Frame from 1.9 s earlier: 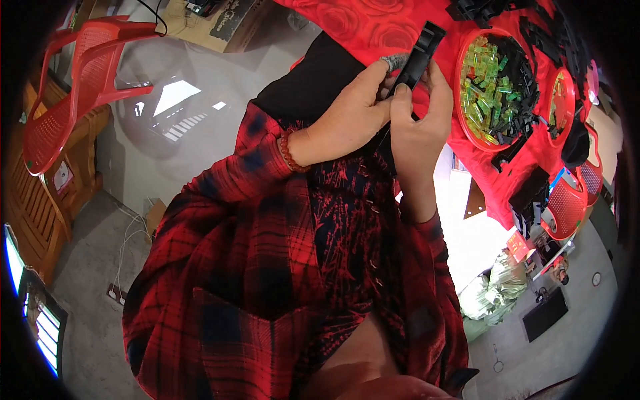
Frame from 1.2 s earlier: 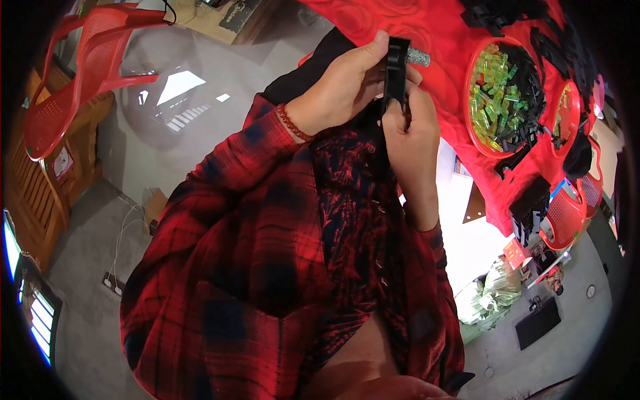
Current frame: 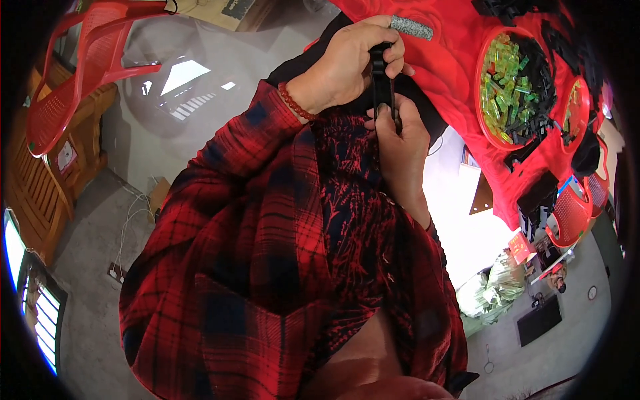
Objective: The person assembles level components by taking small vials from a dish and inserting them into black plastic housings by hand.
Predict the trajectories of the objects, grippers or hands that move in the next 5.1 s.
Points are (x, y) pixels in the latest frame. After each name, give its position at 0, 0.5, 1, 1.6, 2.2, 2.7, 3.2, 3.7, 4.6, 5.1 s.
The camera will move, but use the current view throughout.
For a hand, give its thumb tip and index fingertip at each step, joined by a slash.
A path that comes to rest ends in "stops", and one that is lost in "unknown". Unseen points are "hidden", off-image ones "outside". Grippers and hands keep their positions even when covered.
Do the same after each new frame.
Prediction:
long black plastic level housing: (382, 88) (411, 79) (418, 62) (436, 75) (434, 65) (422, 83) (397, 105) (369, 131) (367, 141) (374, 140)
left hand: (394, 34)/(394, 39) (461, 8)/(460, 22) (476, 7)/(468, 17) (469, 19)/(455, 11) (428, 85)/(425, 65) (411, 98)/(408, 92) (383, 120)/(391, 114) (353, 124)/(372, 126) (358, 139)/(367, 135) (364, 148)/(359, 135)
right hand: (381, 108)/(383, 98) (437, 85)/(443, 66) (418, 71)/(431, 51) (440, 71)/(447, 58) (440, 72)/(453, 67) (431, 90)/(442, 87) (408, 115)/(413, 112) (387, 132)/(391, 128) (380, 139)/(385, 141) (374, 152)/(378, 153)

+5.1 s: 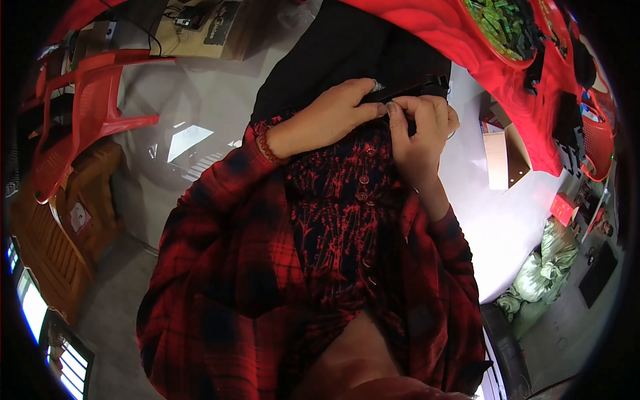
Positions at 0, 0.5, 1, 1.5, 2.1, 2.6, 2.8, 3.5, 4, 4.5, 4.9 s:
long black plastic level housing: (388, 96) (392, 95) (393, 92) (393, 90) (393, 93) (399, 102) (401, 106) (408, 84) (401, 71) (389, 0) outside
left hand: (381, 108)/(370, 102) (380, 107)/(383, 109) (384, 102)/(370, 100) (383, 99)/(367, 94) (386, 95)/(372, 103) (389, 104)/(380, 112) (393, 107)/(385, 116) (402, 88)/(402, 93) (398, 80)/(398, 89) (379, 5)/(366, 10) outside
right hand: (393, 108)/(397, 105) (391, 110)/(397, 106) (394, 104)/(399, 99) (397, 101)/(402, 96) (444, 102)/(468, 85) (433, 85)/(442, 69) (433, 91)/(448, 74) (429, 68)/(462, 42) (418, 68)/(451, 35) outside outside/(488, 5)

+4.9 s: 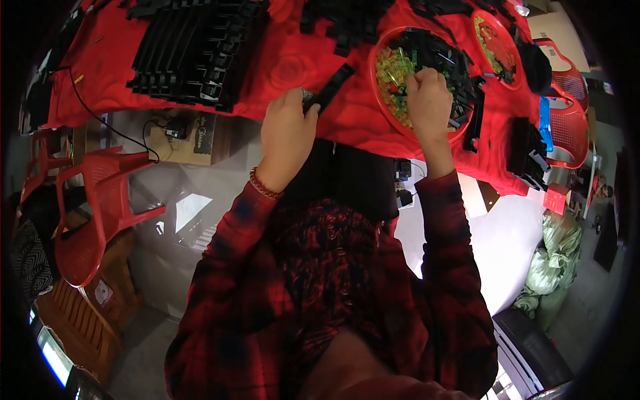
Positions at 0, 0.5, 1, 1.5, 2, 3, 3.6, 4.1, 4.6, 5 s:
small green level vial: hidden (412, 81) (335, 87) (327, 94) (326, 96) (325, 95) (327, 94) (327, 95) (329, 95) (341, 89)
right hand: (411, 76)/(419, 80) (412, 84)/(419, 82) (340, 89)/(337, 84) (333, 94)/(332, 89) (331, 97)/(331, 92) (330, 87)/(335, 84) (332, 89)/(336, 87) stops

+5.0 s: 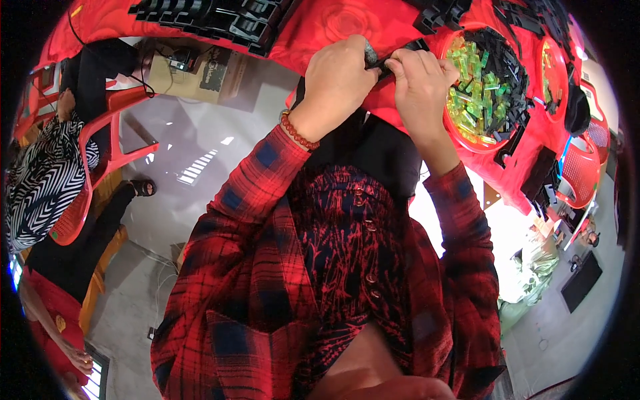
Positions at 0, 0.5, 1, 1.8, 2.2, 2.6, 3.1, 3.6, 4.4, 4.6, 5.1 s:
long black plastic level housing: (382, 67) (377, 66) (389, 93) (411, 121) (415, 124) (416, 139) (416, 139) (424, 151) (419, 139) (416, 135) (409, 133)
small green level vial: (403, 63) (425, 62) hidden hidden hidden hidden hidden hidden hidden hidden hidden
small yellow-green level vial: hidden hidden (468, 75) hidden hidden hidden hidden hidden hidden (451, 116) hidden
left hand: (377, 71)/(359, 60) (372, 70)/(354, 58) (377, 92)/(374, 82) (400, 127)/(395, 126) (407, 130)/(401, 130) (414, 140)/(424, 140) (415, 140)/(423, 145) (424, 156)/(434, 153) (406, 123)/(431, 136) (402, 121)/(426, 130) (412, 129)/(419, 137)
right hand: (390, 62)/(395, 60) (433, 65)/(436, 57) (469, 82)/(471, 72) (454, 96)/(456, 70) (457, 99)/(452, 72) (456, 99)/(450, 71) (456, 104)/(437, 86) (474, 114)/(457, 94) (483, 122)/(485, 110) (457, 126)/(457, 116) (430, 129)/(430, 117)

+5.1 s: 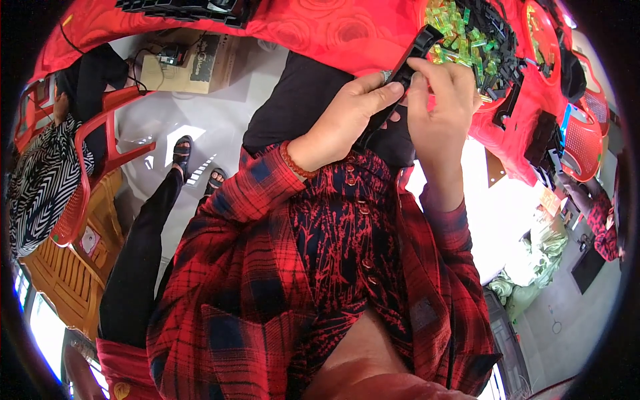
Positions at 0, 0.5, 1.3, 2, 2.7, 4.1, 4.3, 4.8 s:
long black plastic level housing: (396, 88) (400, 91) (409, 89) (417, 101) (421, 99) (396, 87) (398, 91) (392, 98)
left hand: (398, 83)/(408, 93) (398, 89)/(408, 99) (408, 89)/(408, 100) (411, 109)/(409, 112) (404, 84)/(427, 100) (383, 68)/(402, 75) (386, 71)/(408, 81) (390, 83)/(408, 93)
right hand: (418, 81)/(415, 68) (437, 52)/(426, 42) (484, 49)/(428, 31) (481, 64)/(433, 58) (486, 53)/(446, 34) (406, 91)/(411, 79) (410, 88)/(413, 82) (410, 81)/(413, 78)

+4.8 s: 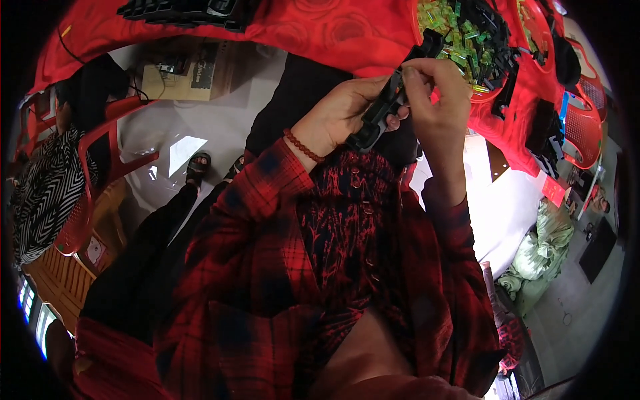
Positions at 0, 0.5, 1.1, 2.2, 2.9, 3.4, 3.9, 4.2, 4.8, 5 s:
long black plastic level housing: (391, 92) (394, 89) (392, 79) (399, 73) (399, 105) (384, 120) (382, 129) (377, 131) stops
small yellow-green level vial: (400, 70) (394, 74) (387, 80) hidden hidden hidden hidden hidden hidden hidden
left hand: (388, 78)/(406, 87) (386, 76)/(407, 85) (380, 71)/(403, 68) (382, 67)/(399, 63) (382, 99)/(402, 97) (366, 113)/(384, 110) (368, 124)/(381, 115) (366, 121)/(379, 116) (365, 120)/(376, 112) (365, 122)/(379, 116)
right hand: (407, 74)/(410, 71) (416, 71)/(418, 61) (381, 106)/(391, 102) (396, 92)/(409, 77) (409, 129)/(417, 106) (385, 138)/(406, 102) (389, 141)/(409, 111) (386, 142)/(396, 128) (393, 135)/(390, 132) (391, 131)/(392, 124)

